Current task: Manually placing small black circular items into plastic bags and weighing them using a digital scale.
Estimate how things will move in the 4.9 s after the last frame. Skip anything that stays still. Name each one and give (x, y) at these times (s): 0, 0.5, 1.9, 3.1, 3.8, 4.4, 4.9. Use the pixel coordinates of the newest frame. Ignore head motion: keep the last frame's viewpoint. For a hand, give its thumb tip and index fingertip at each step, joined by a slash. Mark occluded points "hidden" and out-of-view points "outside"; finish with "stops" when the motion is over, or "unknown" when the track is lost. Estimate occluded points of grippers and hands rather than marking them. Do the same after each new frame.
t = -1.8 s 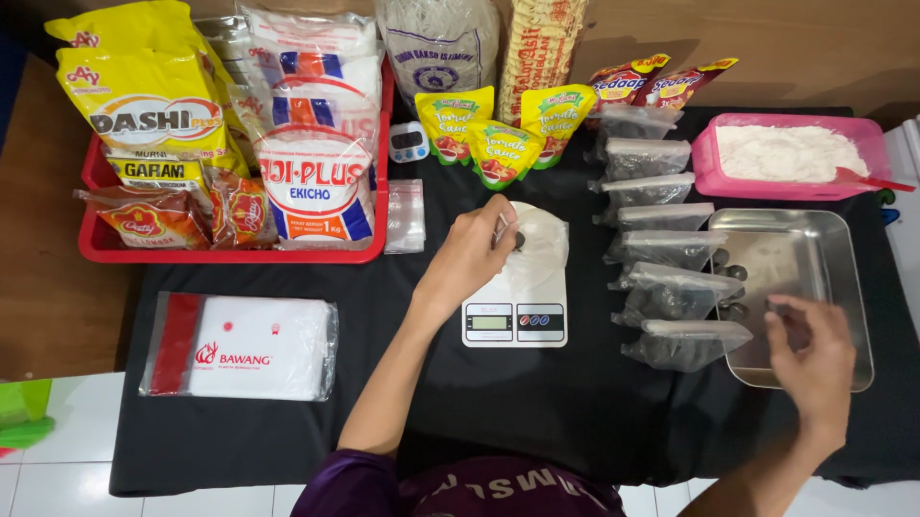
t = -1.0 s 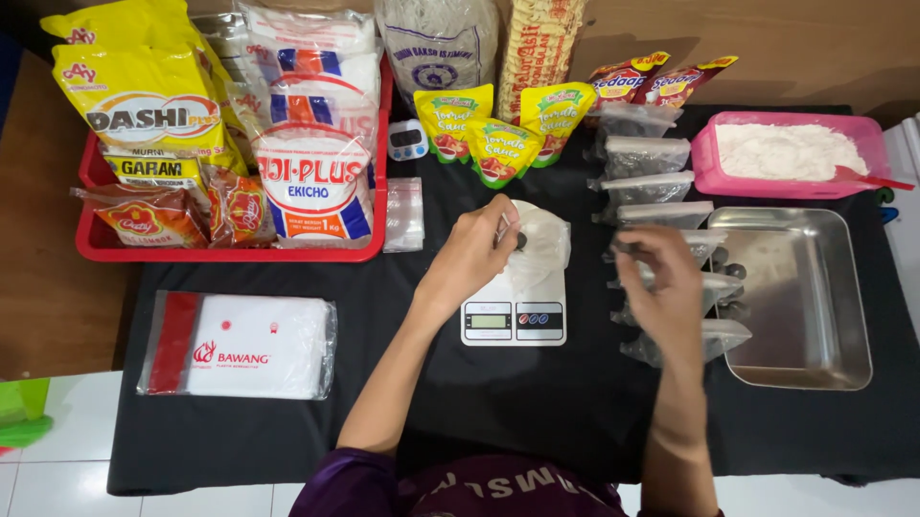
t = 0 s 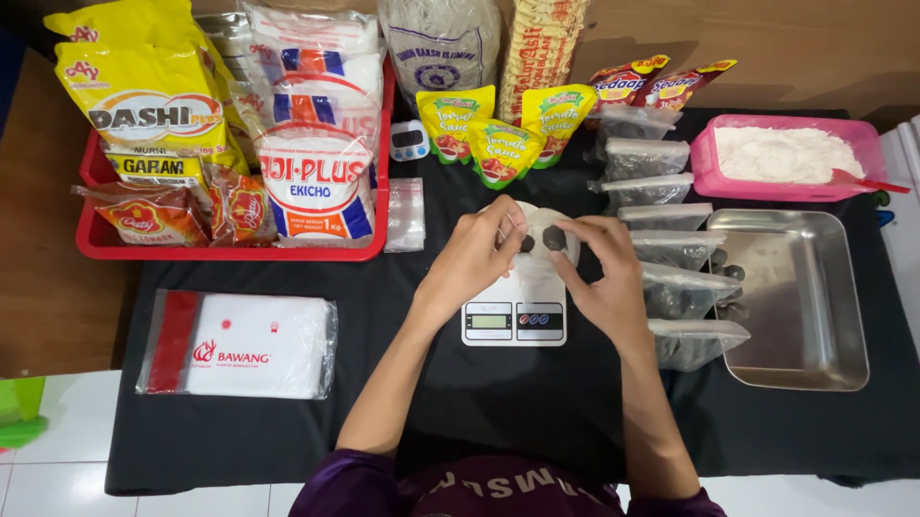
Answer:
small black ball: (733, 273) (733, 273) hidden (755, 287) (740, 254) (626, 234) (571, 234)
right hand: (556, 252)/(556, 223) (563, 250)/(574, 211) (737, 302)/(714, 253) (743, 294)/(742, 279) (732, 273)/(754, 224) (618, 252)/(628, 213) (570, 246)/(570, 216)

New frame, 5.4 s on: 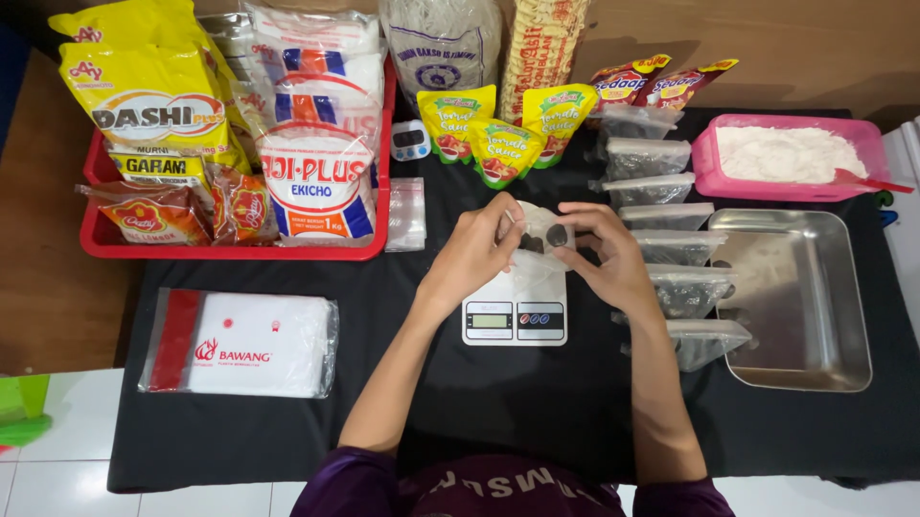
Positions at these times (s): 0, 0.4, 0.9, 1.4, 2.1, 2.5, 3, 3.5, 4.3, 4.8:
small black ball: (722, 266) (722, 266) (722, 266) (722, 266) (722, 266) (731, 277) (740, 288) (751, 262) (628, 226) (562, 235)
right hand: (557, 247)/(558, 218) (550, 250)/(551, 221) (561, 243)/(557, 216) (567, 253)/(561, 221) (759, 257)/(759, 230) (739, 296)/(717, 252) (730, 301)/(741, 276) (746, 274)/(748, 249) (622, 242)/(634, 200) (560, 245)/(564, 217)

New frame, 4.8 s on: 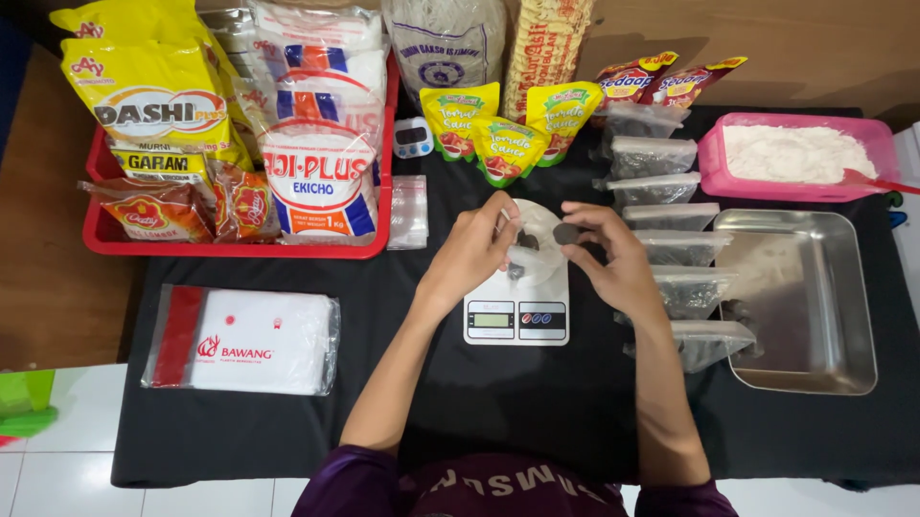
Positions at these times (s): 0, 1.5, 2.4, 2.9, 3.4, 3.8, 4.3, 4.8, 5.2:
small black ball: hidden hidden hidden hidden (760, 307) (764, 309) (775, 297) (634, 256) (556, 245)
left hand: (511, 229)/(518, 225) (522, 240)/(530, 225) (514, 239)/(528, 222) (510, 240)/(524, 221) (511, 240)/(523, 222) (510, 241)/(522, 222) (511, 242)/(523, 221) (519, 245)/(535, 221) (521, 245)/(538, 219)
right hand: (563, 244)/(567, 216) (560, 240)/(557, 215) (736, 360)/(737, 301) (735, 353)/(755, 293) (785, 341)/(781, 315) (760, 321)/(759, 296) (770, 306)/(784, 279) (627, 267)/(632, 237) (555, 256)/(556, 235)

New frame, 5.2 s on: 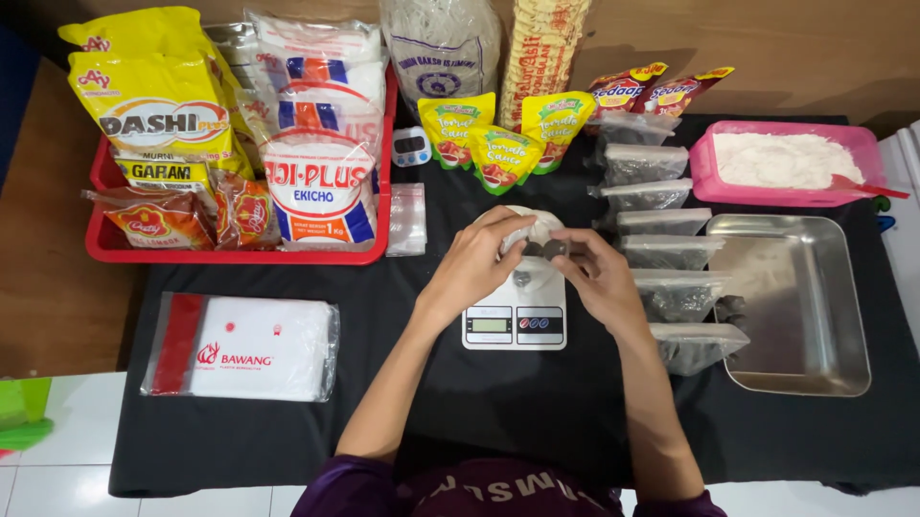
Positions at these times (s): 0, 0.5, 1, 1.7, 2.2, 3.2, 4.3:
small black ball: hidden hidden hidden hidden hidden (754, 351) (757, 264)
right hand: (554, 259)/(554, 238) (549, 253)/(551, 228) (556, 249)/(553, 222) (656, 280)/(655, 262) (739, 351)/(741, 322) (739, 368)/(754, 343) (770, 276)/(764, 256)

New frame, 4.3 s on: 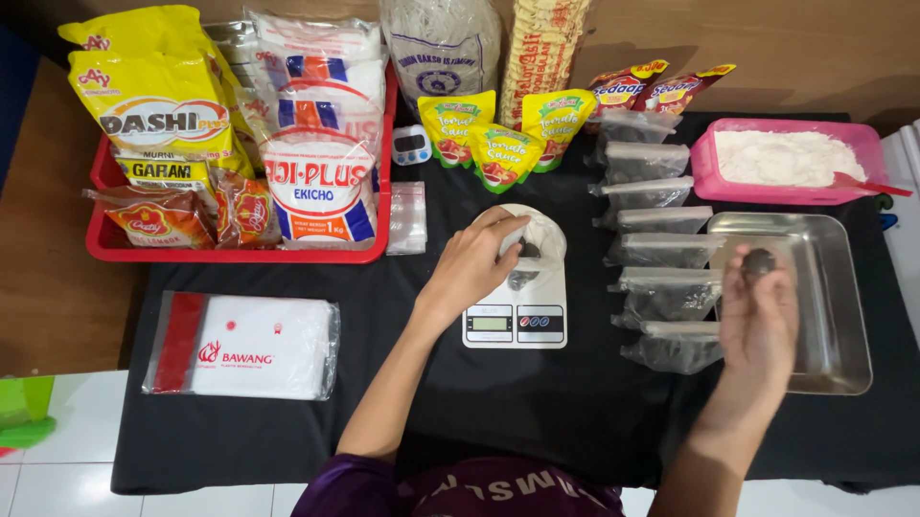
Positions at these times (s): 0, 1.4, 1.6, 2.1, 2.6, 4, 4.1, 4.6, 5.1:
small black ball: (758, 263) (548, 243) (545, 244) hidden hidden hidden hidden hidden hidden
small black ball: hidden (731, 300) (731, 300) (731, 300) hidden (769, 269) (748, 261) (619, 237) (551, 245)
right hand: (771, 275)/(764, 255) (547, 252)/(548, 229) (548, 250)/(544, 225) (557, 247)/(554, 219) (655, 265)/(656, 240) (764, 283)/(780, 252) (740, 275)/(762, 244) (609, 255)/(626, 218) (553, 252)/(553, 233)

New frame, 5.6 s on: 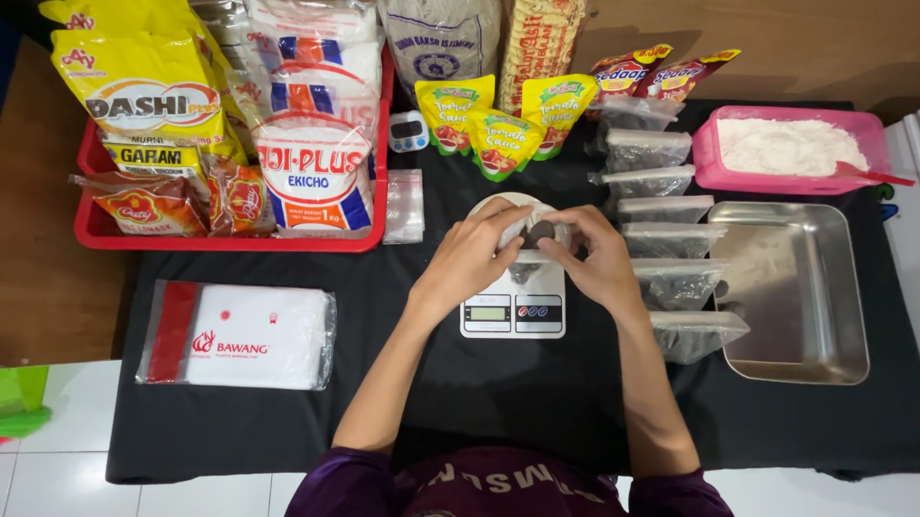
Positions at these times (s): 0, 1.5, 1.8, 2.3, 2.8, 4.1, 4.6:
small black ball: (733, 309) (733, 309) (745, 308) (743, 303) (782, 257) (533, 235) (529, 234)
right hand: (544, 242)/(548, 220) (781, 289)/(776, 264) (737, 313)/(739, 278) (730, 311)/(740, 271) (768, 266)/(783, 231) (536, 244)/(533, 215) (529, 245)/(528, 215)

